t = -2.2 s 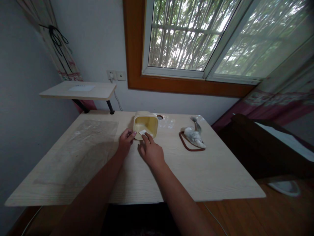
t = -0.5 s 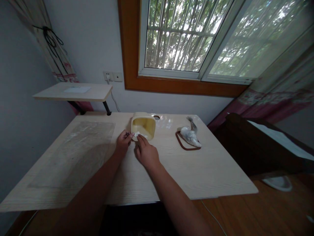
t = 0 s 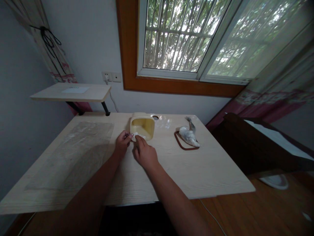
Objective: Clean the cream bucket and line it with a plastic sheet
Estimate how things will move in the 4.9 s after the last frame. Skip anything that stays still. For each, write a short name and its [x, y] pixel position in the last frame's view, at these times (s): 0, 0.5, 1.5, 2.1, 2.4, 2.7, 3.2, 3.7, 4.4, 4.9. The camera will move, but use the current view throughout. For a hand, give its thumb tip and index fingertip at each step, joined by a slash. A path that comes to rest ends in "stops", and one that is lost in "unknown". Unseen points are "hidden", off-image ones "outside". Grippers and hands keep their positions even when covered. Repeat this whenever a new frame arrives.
small white wipe: [134, 136] [135, 135] [134, 136] [134, 137] [136, 136] [135, 136] [134, 136] [137, 136] [135, 136] [142, 134]

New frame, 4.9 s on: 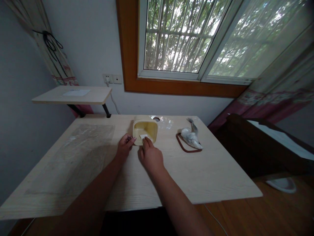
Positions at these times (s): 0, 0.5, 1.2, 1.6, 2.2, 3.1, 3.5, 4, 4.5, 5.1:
small white wipe: [143, 136] [140, 138] [142, 138] [137, 134] [138, 131] stops
right hand: [142, 150]/[143, 139] [139, 150]/[139, 140] [141, 151]/[141, 140] [137, 141]/[139, 142] [137, 137]/[139, 135] [140, 136]/[141, 135] [137, 137]/[139, 136] [135, 137]/[136, 134] [140, 134]/[142, 135] [140, 136]/[142, 136]

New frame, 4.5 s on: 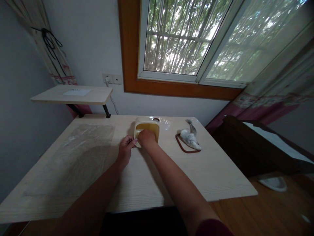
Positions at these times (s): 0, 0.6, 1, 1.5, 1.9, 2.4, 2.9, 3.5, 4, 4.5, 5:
small white wipe: [138, 132] [138, 133] [137, 131] [140, 133] [140, 142] [140, 141] [136, 139] [143, 138] [142, 138] [144, 137] [138, 139]
right hand: [140, 135]/[142, 136] [140, 137]/[142, 137] [138, 137]/[139, 137] [139, 143]/[138, 139] [148, 153]/[143, 144] [144, 154]/[141, 142] [142, 147]/[137, 139] [147, 152]/[144, 141] [146, 151]/[144, 141] [148, 150]/[145, 140] [141, 146]/[140, 144]

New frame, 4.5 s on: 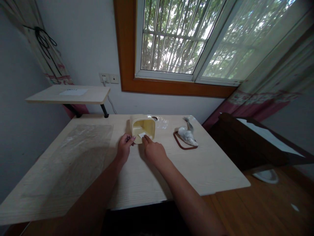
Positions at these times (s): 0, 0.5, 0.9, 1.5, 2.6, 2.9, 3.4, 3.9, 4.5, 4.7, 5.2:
small white wipe: [142, 135] [137, 137] [136, 133] [137, 131] [135, 130] [135, 130] [135, 138] [134, 140] [135, 133] stops
right hand: [147, 147]/[143, 138] [140, 144]/[139, 142] [135, 140]/[139, 139] [137, 137]/[139, 136] [136, 136]/[138, 135] [135, 137]/[136, 135] [138, 145]/[134, 141] [142, 148]/[135, 144] [136, 140]/[137, 139] [137, 138]/[137, 137] [136, 136]/[138, 135]

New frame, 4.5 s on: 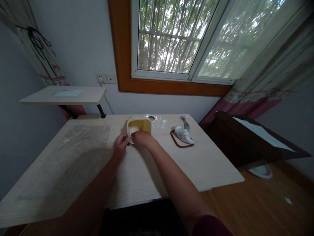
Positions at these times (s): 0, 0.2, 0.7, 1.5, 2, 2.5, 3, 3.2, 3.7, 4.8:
small white wipe: [132, 132] [133, 131] [133, 130] [134, 132] [133, 131] [133, 132] [131, 139] [132, 140] [132, 139] [135, 131]
right hand: [133, 139]/[134, 139] [134, 138]/[134, 137] [133, 136]/[135, 134] [135, 136]/[137, 136] [134, 135]/[137, 135] [134, 138]/[132, 136] [139, 147]/[132, 142] [140, 147]/[131, 143] [136, 144]/[135, 142] [136, 137]/[138, 137]

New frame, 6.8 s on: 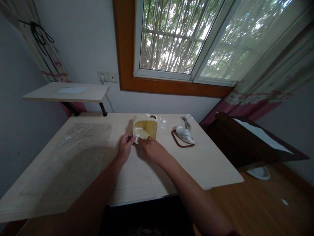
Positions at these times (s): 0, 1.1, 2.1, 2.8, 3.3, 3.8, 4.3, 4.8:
cream plastic bucket: [145, 128] [145, 129] [145, 128] [146, 129] [146, 129] [143, 128] [142, 126] [139, 124]
small white wipe: [137, 138] [142, 136] [136, 138] [136, 138] [137, 140] [150, 131] [146, 133] [141, 132]
right hand: [143, 147]/[138, 142] [145, 149]/[143, 139] [140, 150]/[138, 139] [140, 148]/[135, 138] [142, 145]/[137, 141] [156, 134]/[153, 131] [152, 134]/[149, 131] [147, 136]/[144, 131]

